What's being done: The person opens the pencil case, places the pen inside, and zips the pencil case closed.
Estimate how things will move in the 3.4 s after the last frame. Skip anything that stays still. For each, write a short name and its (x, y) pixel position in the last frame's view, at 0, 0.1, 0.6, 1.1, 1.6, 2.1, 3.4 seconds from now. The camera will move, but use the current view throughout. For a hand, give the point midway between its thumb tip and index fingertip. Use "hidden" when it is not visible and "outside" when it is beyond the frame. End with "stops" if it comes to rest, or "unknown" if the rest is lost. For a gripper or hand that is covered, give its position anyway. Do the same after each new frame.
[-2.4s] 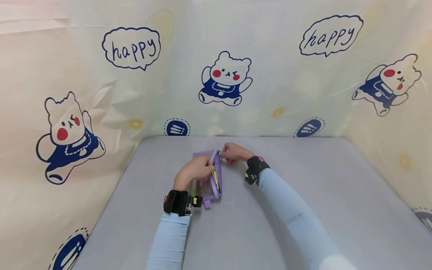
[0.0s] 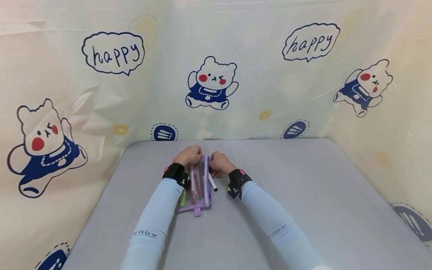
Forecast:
right hand: (205, 165) (205, 165) (204, 164) (204, 164) (204, 169) (204, 177) (207, 200)

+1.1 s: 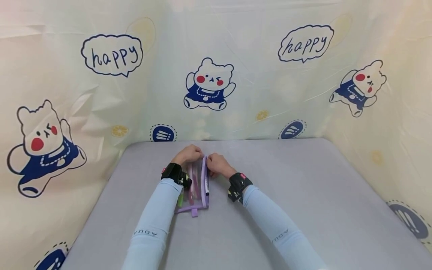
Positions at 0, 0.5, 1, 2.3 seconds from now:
right hand: (202, 164) (203, 169) (202, 177) (205, 200)

